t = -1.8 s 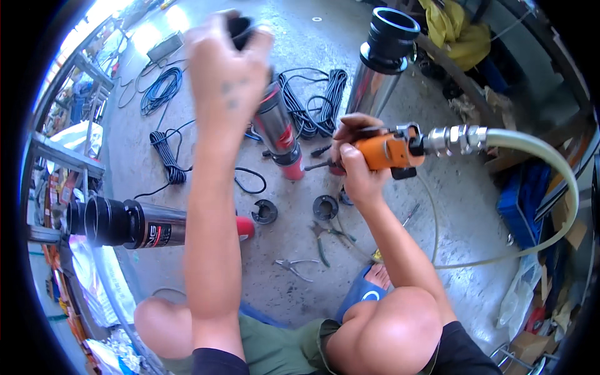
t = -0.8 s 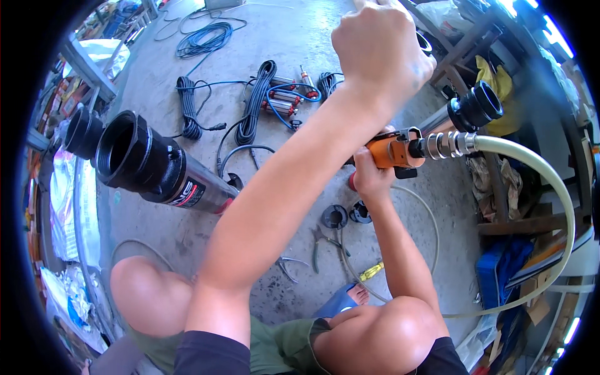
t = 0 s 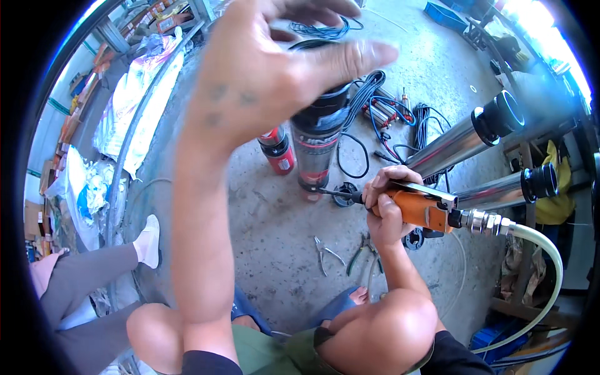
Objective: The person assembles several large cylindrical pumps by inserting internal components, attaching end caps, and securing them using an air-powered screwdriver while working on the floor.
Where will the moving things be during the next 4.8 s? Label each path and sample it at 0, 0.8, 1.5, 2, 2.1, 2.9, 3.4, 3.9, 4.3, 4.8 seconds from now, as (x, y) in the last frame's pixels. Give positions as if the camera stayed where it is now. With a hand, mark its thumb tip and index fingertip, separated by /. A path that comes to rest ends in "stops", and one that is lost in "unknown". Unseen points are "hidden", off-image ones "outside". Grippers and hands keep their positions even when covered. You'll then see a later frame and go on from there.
orange air screwdriver: (417, 208) (375, 213) (363, 215) (367, 205) (368, 206) (370, 205) (398, 173) (390, 177) (384, 175) (375, 164)
steel pump with red base: (316, 141) (324, 156) (321, 159) (326, 156) (327, 155) (359, 56) (312, 142) stops
left hand: (424, 92)/(382, 24) (382, 79)/(368, 65) (387, 80)/(370, 68) (391, 81)/(374, 71) (394, 80)/(376, 71) (386, 60)/(364, 52) (329, 77)/(348, 67) (323, 79)/(346, 68) (315, 80)/(345, 67) (316, 75)/(344, 66)
right hand: (378, 195)/(394, 172) (338, 199)/(351, 180) (323, 199)/(326, 184) (327, 192)/(332, 176) (327, 192)/(334, 175) (330, 188)/(332, 167) (360, 162)/(367, 136) (353, 167)/(360, 148) (348, 166)/(355, 151) (346, 158)/(349, 149)

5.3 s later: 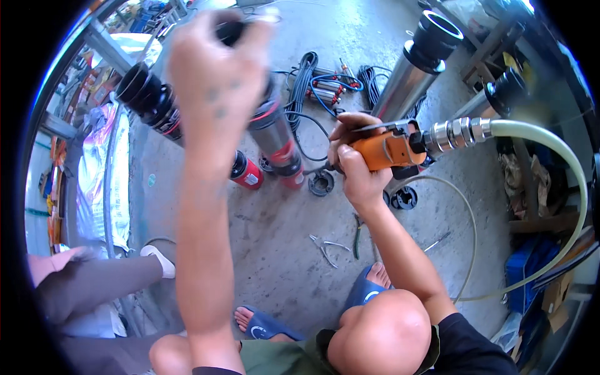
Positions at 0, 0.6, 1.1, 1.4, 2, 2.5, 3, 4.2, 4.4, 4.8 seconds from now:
orange air screwdriver: (386, 150) (378, 163) (351, 146) (345, 136) (344, 142) (334, 149) (318, 160) (355, 207) (354, 194) (287, 188)
steel pump with red base: (272, 131) (270, 164) (295, 179) (293, 177) hidden hidden (223, 115) (209, 141) (205, 135) (205, 135)
steel pump with red base: (173, 122) (173, 122) (173, 122) (173, 122) (173, 122) (173, 122) (173, 122) (173, 122) (173, 122) (171, 155)
left hand: (268, 21)/(245, 22) (316, 17)/(285, 10) (326, 14)/outside (328, 16)/outside (285, 5)/(257, 1) (263, 14)/(236, 13) (303, 29)/(244, 12) (300, 37)/(245, 17) (292, 35)/(255, 19) (165, 60)/(160, 53)
right hand: (345, 147)/(345, 114) (336, 158)/(343, 127) (310, 154)/(306, 128) (306, 147)/(304, 121) (301, 153)/(299, 132) (294, 165)/(291, 149) (280, 170)/(274, 158) (308, 204)/(318, 162) (308, 197)/(317, 160) (247, 186)/(249, 151)

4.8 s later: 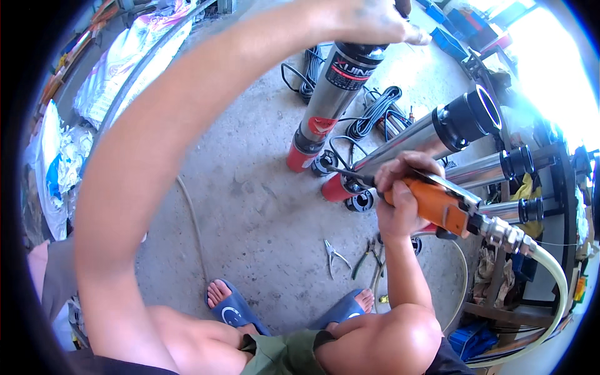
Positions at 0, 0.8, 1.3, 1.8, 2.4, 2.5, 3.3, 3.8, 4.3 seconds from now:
orange air screwdriver: (436, 203) (394, 152) (389, 142) (383, 139) (404, 154) (401, 153) (392, 163) (392, 178) (384, 157)
steel pump with red base: (334, 96) (331, 105) (330, 106) (322, 128) (319, 101) (321, 101) (325, 113) (311, 102) (306, 90)
left hand: (426, 36)/(401, 15) (419, 28)/(404, 25) (419, 28)/(403, 21) (424, 22)/(404, 17) (381, 17)/(393, 20) (386, 20)/(399, 23) (393, 41)/(410, 44) (373, 20)/(381, 18) (382, 13)/outside
right hand: (394, 181)/(409, 155) (347, 137)/(360, 115) (348, 128)/(354, 112) (343, 125)/(348, 110) (367, 133)/(376, 109) (364, 134)/(373, 112) (352, 150)/(359, 134) (354, 158)/(366, 130) (347, 142)/(357, 114)

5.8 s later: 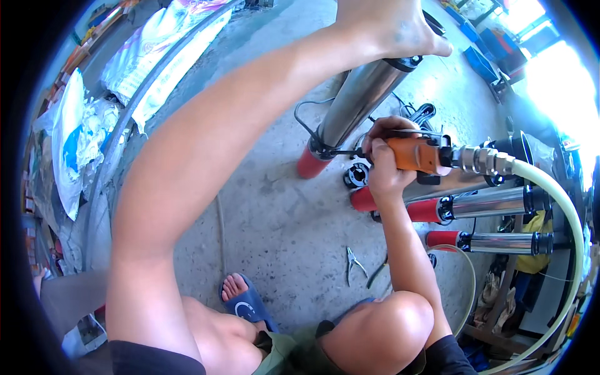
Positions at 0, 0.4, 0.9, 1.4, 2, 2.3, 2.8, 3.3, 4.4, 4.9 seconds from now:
orange air screwdriver: (412, 153) (412, 149) (431, 251) (429, 305) (417, 299) (447, 280) stops
steel pump with red base: (354, 101) (357, 102) (384, 102) (426, 132) (431, 97) (420, 79) (384, 90) (376, 70) stops
bundled black power cable: (351, 74) (351, 74) (351, 74) (351, 74) (351, 74) (351, 74) (351, 74) (351, 74) (409, 16) (402, 61)
blue cord with black socket: hidden hidden hidden hidden (420, 163) (420, 163) (420, 163) (412, 183) (517, 59) (510, 27)
left hand: (435, 39)/(404, 21) (438, 44)/(410, 30) (434, 32)/(425, 18) (435, 37)/(425, 31) (438, 66)/(428, 54) (438, 81)/(433, 64) (390, 71)/(387, 63) (352, 89)/(356, 84) (432, 2)/(421, 2) (418, 72)/(415, 59)
right hand: (377, 139)/(384, 120) (373, 136)/(380, 122) (405, 229)/(417, 208) (437, 298)/(434, 295) (423, 302)/(409, 309) (462, 305)/(456, 314) (464, 119)/(457, 130) (411, 192)/(416, 197) (514, 70)/(502, 76) (517, 65)/(500, 61)

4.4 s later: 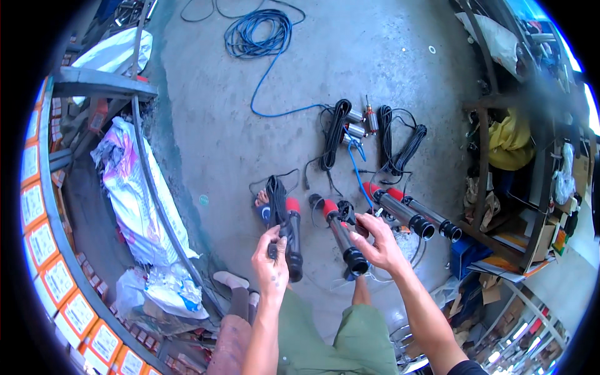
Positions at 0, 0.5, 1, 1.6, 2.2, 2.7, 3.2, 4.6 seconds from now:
steel pump with red base: (293, 239) (293, 239) (293, 239) (293, 239) (293, 239) (285, 227) (287, 228) (290, 230)
bundled black power cable: (277, 204) (295, 210) (294, 215) (295, 215) (293, 214) (300, 217) (301, 219) (310, 206)
blue cord with black socket: (359, 223) (326, 267) (311, 258) (308, 254) (308, 256) (309, 257) (310, 258) (343, 204)
left hand: (285, 237)/(280, 237) (302, 255)/(298, 250) (302, 253)/(298, 247) (301, 254)/(297, 246) (302, 254)/(298, 247) (303, 255)/(301, 247) (302, 258)/(300, 248) (310, 255)/(305, 248)
right hand: (354, 233)/(353, 220) (333, 275)/(331, 260) (321, 256)/(330, 272) (312, 251)/(325, 263) (313, 253)/(325, 263) (315, 253)/(326, 267) (314, 252)/(324, 264) (342, 214)/(347, 211)

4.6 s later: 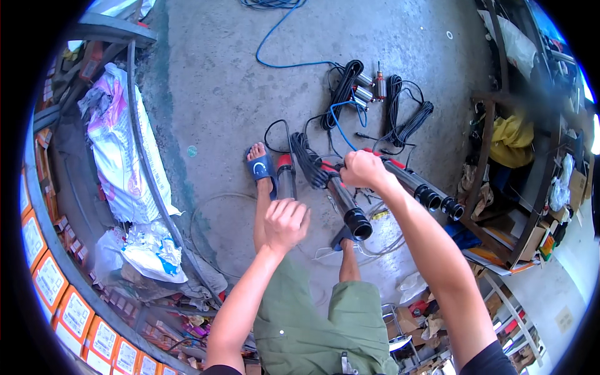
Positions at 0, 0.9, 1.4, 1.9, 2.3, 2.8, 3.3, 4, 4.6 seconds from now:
steel pump with red base: (287, 184) (289, 183) (297, 184) stops
bundled black power cable: (308, 161) (329, 147) (327, 147) (331, 147) (332, 148) (325, 130) (288, 85) (283, 87) (283, 87)
blue cord with black socket: (349, 161) (362, 158) (361, 160) (360, 161) (361, 162) (335, 135) (372, 114) (328, 140) (337, 140)
left hand: (308, 213)/(303, 205) (304, 216)/(301, 212) (308, 224)/(305, 222) (319, 223)/(317, 218) (321, 230)/(321, 215) (322, 226)/(318, 215) (317, 219)/(315, 212) (359, 261)/(363, 250) (375, 246)/(379, 233)
right hand: (346, 172)/(351, 170) (355, 159)/(368, 160) (352, 161)/(366, 165) (355, 163)/(367, 166) (357, 164)/(369, 168) (331, 146)/(338, 148) (373, 114)/(378, 114) (315, 148)/(319, 144) (335, 149)/(338, 146)

